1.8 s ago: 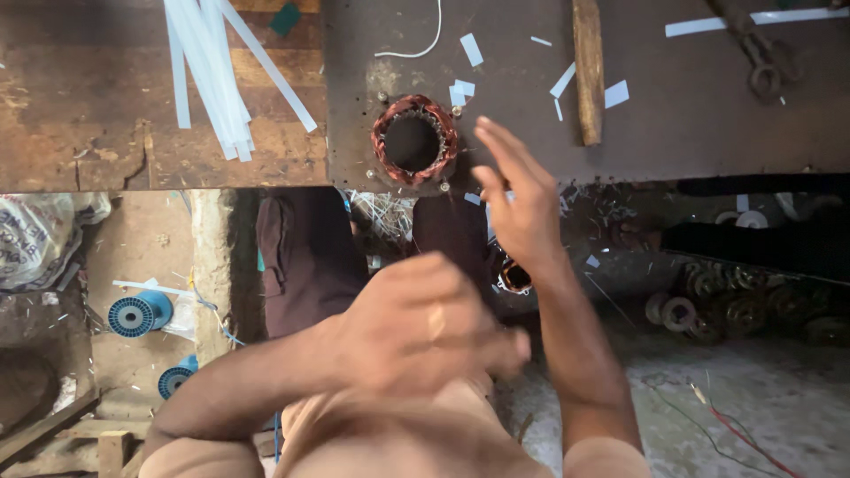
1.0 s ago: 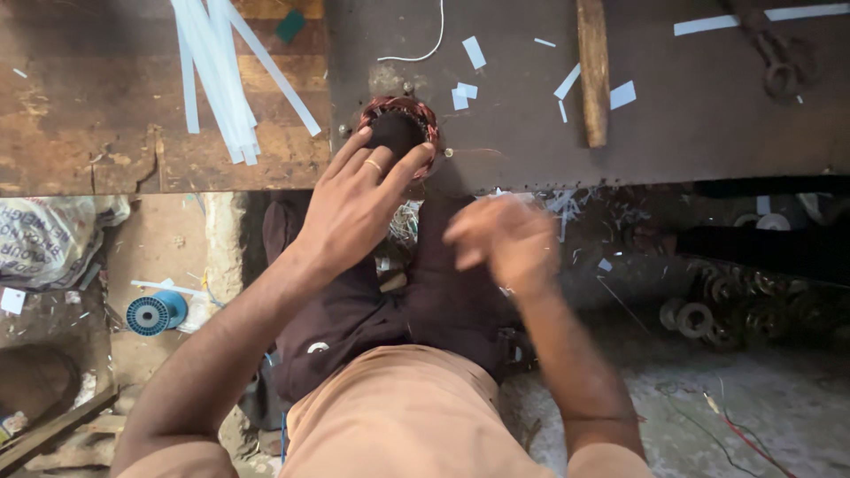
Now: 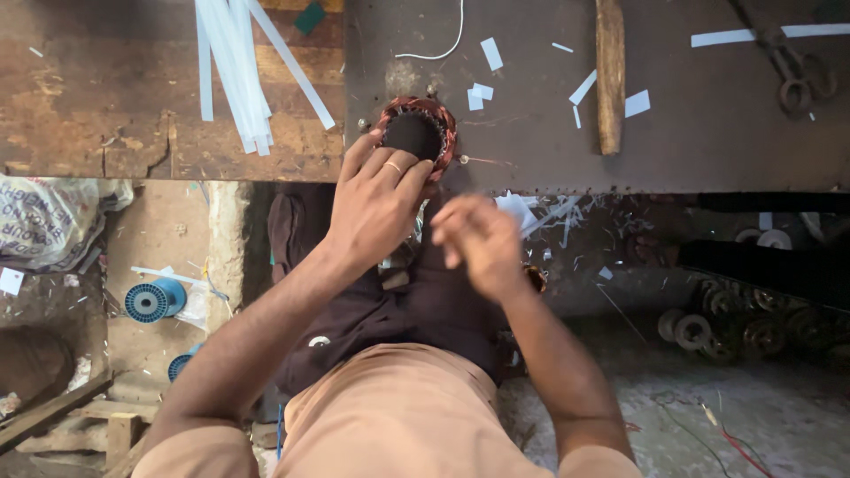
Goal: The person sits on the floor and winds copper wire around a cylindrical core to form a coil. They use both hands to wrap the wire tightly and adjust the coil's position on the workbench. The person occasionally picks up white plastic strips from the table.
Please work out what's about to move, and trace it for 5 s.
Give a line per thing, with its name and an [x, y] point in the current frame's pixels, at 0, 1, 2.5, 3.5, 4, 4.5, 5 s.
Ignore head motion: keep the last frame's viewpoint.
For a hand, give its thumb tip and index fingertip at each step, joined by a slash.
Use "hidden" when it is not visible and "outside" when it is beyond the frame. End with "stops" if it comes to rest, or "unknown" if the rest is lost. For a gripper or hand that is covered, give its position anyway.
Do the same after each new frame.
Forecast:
left hand: [432, 190]/[429, 159] [449, 251]/[452, 230] [440, 192]/[446, 178] [468, 259]/[486, 245] [464, 183]/[456, 103] [416, 179]/[432, 106] [436, 164]/[432, 140]
right hand: [471, 201]/[460, 208] [476, 165]/[473, 154] [455, 196]/[451, 185] [496, 178]/[491, 154] [559, 150]/[536, 159] [530, 195]/[518, 211] [541, 224]/[521, 228]

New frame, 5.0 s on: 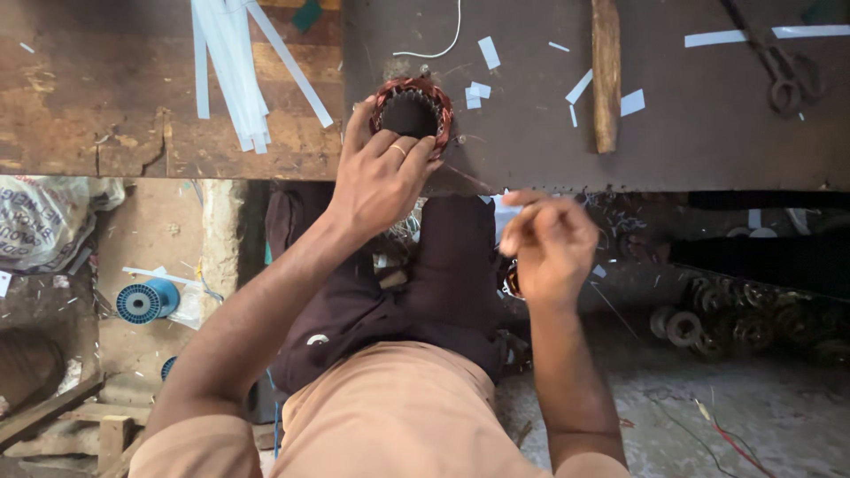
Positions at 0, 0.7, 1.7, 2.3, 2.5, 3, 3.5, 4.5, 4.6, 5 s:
left hand: [434, 162]/[430, 138] [431, 173]/[437, 167] [432, 180]/[434, 173] [424, 188]/[425, 184] [422, 195]/[427, 187] [433, 202]/[443, 195] [423, 214]/[447, 206] [457, 168]/[438, 146] [454, 169]/[440, 154] [435, 186]/[427, 162]
right hand: [539, 222]/[519, 226] [542, 236]/[533, 226] [460, 184]/[465, 178] [448, 189]/[453, 182] [438, 226]/[444, 220] [489, 228]/[495, 222] [477, 213]/[480, 209] [490, 145]/[485, 143] [504, 141]/[496, 140] [559, 133]/[548, 134]

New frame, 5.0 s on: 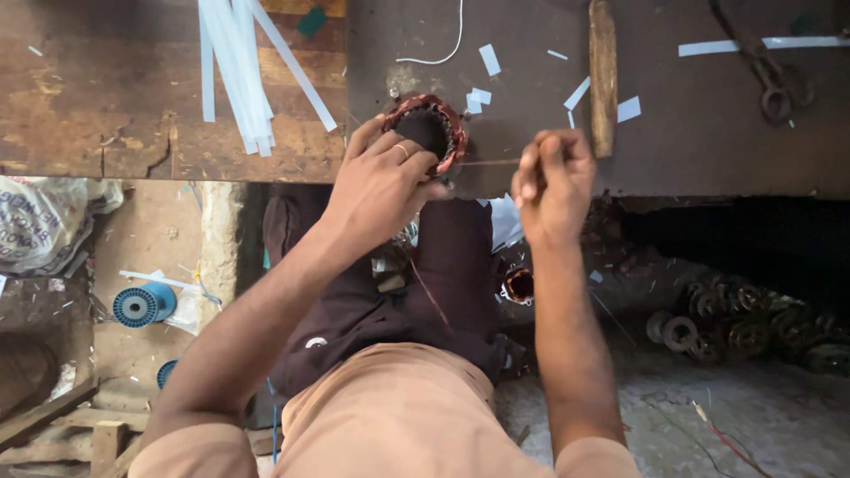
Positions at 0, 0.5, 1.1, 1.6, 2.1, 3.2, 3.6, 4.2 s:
copper-wound stator core: [424, 135] [420, 135] [412, 137] [416, 143] [416, 136] [416, 138] [416, 136] [408, 145]
left hand: [437, 190]/[429, 167] [435, 180]/[428, 166] [437, 190]/[448, 169] [383, 120]/[382, 105] [428, 188]/[466, 129] [464, 331]/[496, 307] [455, 170]/[441, 153] [426, 184]/[419, 171]
right hand: [558, 140]/[548, 141] [549, 187]/[543, 190] [515, 205]/[513, 200] [490, 176]/[488, 171] [509, 189]/[492, 201] [481, 209]/[479, 186] [518, 165]/[507, 167] [526, 171]/[515, 180]

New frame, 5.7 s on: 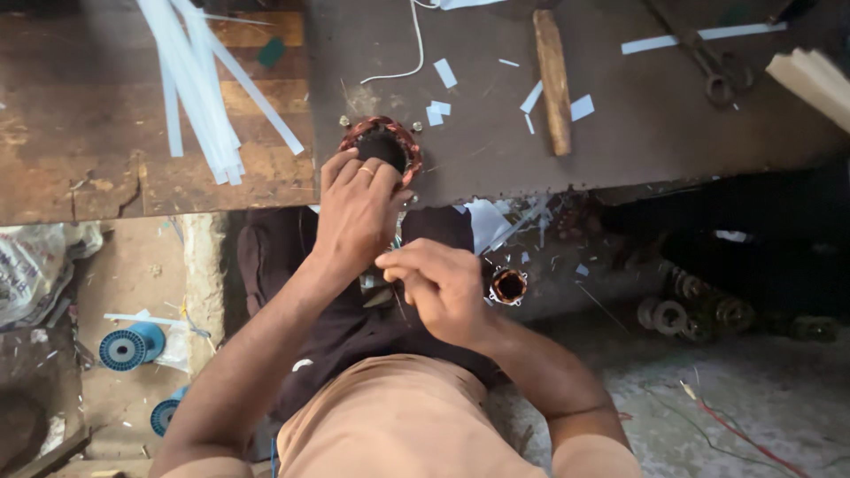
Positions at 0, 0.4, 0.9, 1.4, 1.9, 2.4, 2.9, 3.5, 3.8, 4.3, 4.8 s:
left hand: [406, 195]/[396, 181] [409, 195]/[416, 183] [384, 200]/[385, 182] [400, 199]/[410, 179] [329, 208]/[336, 193] [331, 213]/[326, 209] [365, 190]/[371, 187] [386, 209]/[396, 198] [382, 148]/[394, 136] [387, 121]/[399, 111] [373, 118]/[395, 129]
right hand: [406, 263]/[389, 263] [442, 195]/[431, 175] [429, 171]/[425, 177] [453, 207]/[439, 199] [394, 209]/[388, 170] [397, 208]/[385, 195] [383, 172]/[367, 174] [349, 97]/[353, 89] [419, 98]/[410, 92] [453, 132]/[455, 118] [454, 168]/[450, 136]

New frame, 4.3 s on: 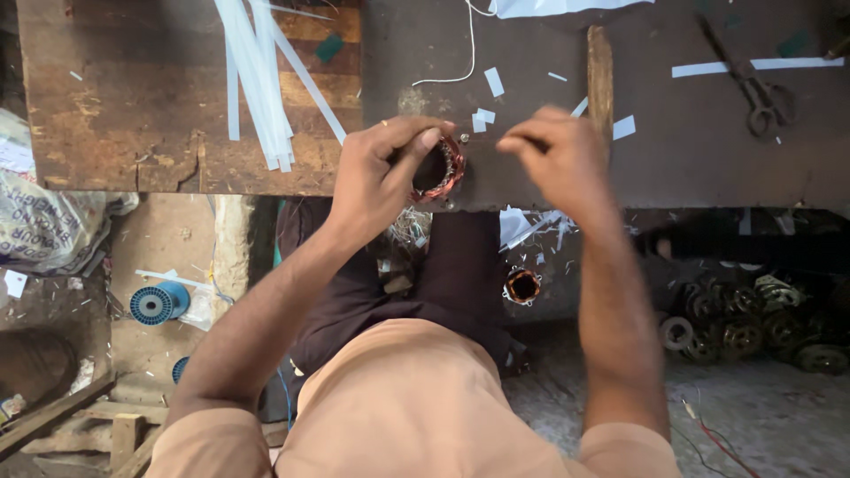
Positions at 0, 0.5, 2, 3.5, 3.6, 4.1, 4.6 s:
copper-wound stator core: [428, 166] [428, 166] [436, 145] [464, 153] stops
white plastic strip: hidden hidden hidden [502, 136] [500, 139] [498, 154] [499, 152]
left hand: [437, 132]/[450, 123] [437, 139]/[455, 149] [311, 201]/[281, 169] [443, 219]/[445, 94] [440, 212]/[470, 100] [445, 214]/[474, 119] [441, 216]/[480, 121]
right hand: [497, 145]/[501, 131] [493, 180]/[493, 148] [482, 197]/[491, 163] [511, 152]/[513, 134] [504, 151]/[507, 132] [494, 154]/[495, 136] [499, 154]/[490, 132]

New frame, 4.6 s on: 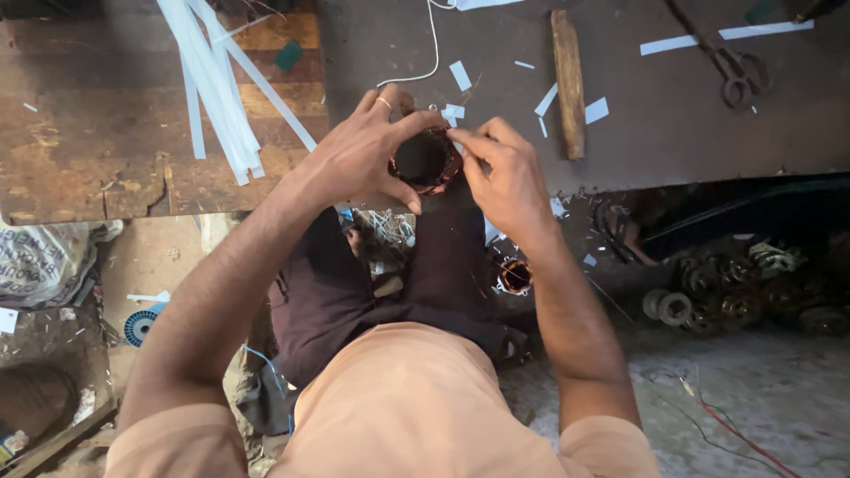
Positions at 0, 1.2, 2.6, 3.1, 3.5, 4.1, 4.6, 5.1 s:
copper-wound stator core: [424, 157] [432, 158] [429, 154] [435, 162] stops
white plastic strip: [465, 149] [569, 166] [549, 202] [496, 216] [478, 149] [473, 223] [498, 224] [480, 236]
left hand: [415, 217]/[443, 120] [460, 179]/[441, 109] [449, 206]/[422, 116] [443, 220]/[419, 117] [455, 220]/[447, 122] [457, 192]/[450, 122] stops
right hand: [465, 150]/[453, 129] [477, 149]/[463, 133] [473, 149]/[466, 132] [477, 152]/[471, 137] [480, 136]/[470, 124] [477, 189]/[471, 141] [490, 188]/[474, 137] [477, 191]/[471, 138]

